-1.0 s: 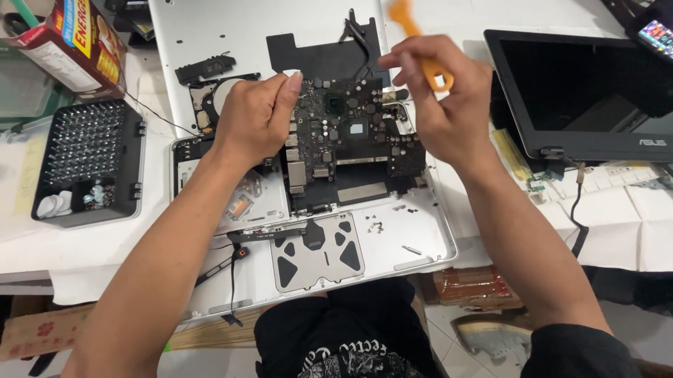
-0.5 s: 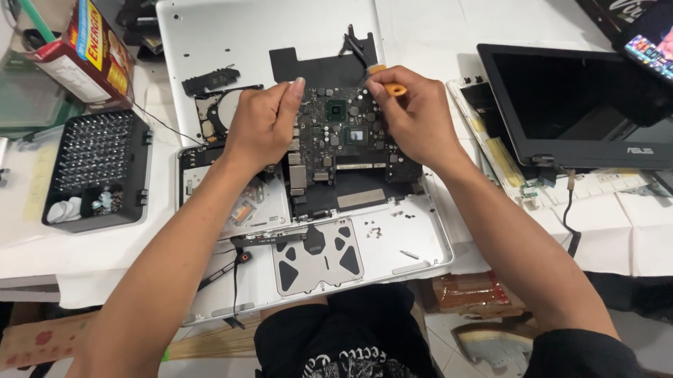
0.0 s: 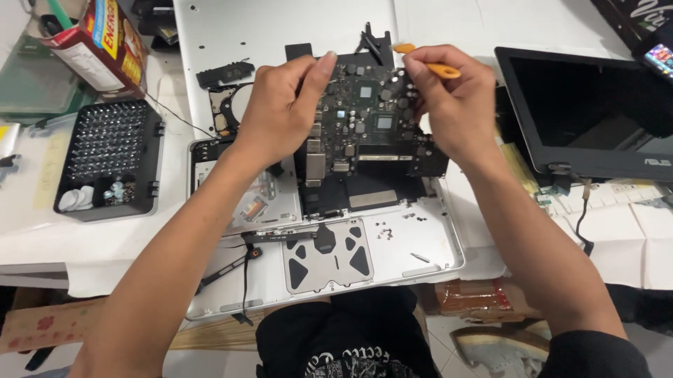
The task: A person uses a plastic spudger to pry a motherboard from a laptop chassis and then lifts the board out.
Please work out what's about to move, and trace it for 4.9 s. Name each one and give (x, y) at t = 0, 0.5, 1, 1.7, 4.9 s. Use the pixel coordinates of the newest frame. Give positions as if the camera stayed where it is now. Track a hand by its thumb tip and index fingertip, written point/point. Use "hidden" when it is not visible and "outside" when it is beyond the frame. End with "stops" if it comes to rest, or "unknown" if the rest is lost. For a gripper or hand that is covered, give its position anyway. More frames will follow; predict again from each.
black laptop motherboard: (373, 116) (387, 71) (395, 35) (400, 0) (538, 5)
orange-handled brush: (426, 63) (466, 18) (477, 39) outside outside
left hand: (332, 63)/(299, 104) (347, 51)/(317, 74) outside/(328, 23) outside unknown
right hand: (409, 64)/(403, 65) (446, 10)/(443, 18) (468, 16)/(455, 49) (379, 81)/(440, 20) (505, 33)/(478, 14)

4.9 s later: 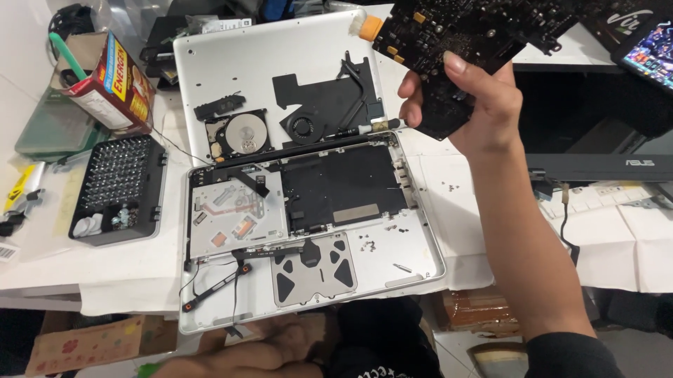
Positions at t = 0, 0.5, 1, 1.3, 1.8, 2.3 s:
black laptop motherboard: (473, 37) (446, 51) (434, 59) (436, 62) (433, 62) (428, 63)
orange-handled brush: (381, 34) (352, 71) (342, 83) stops
right hand: (447, 63)/(425, 47) (422, 89)/(393, 85) (411, 100)/(389, 91) (412, 103)/(392, 102) (414, 105)/(393, 97) (409, 105)/(390, 110)

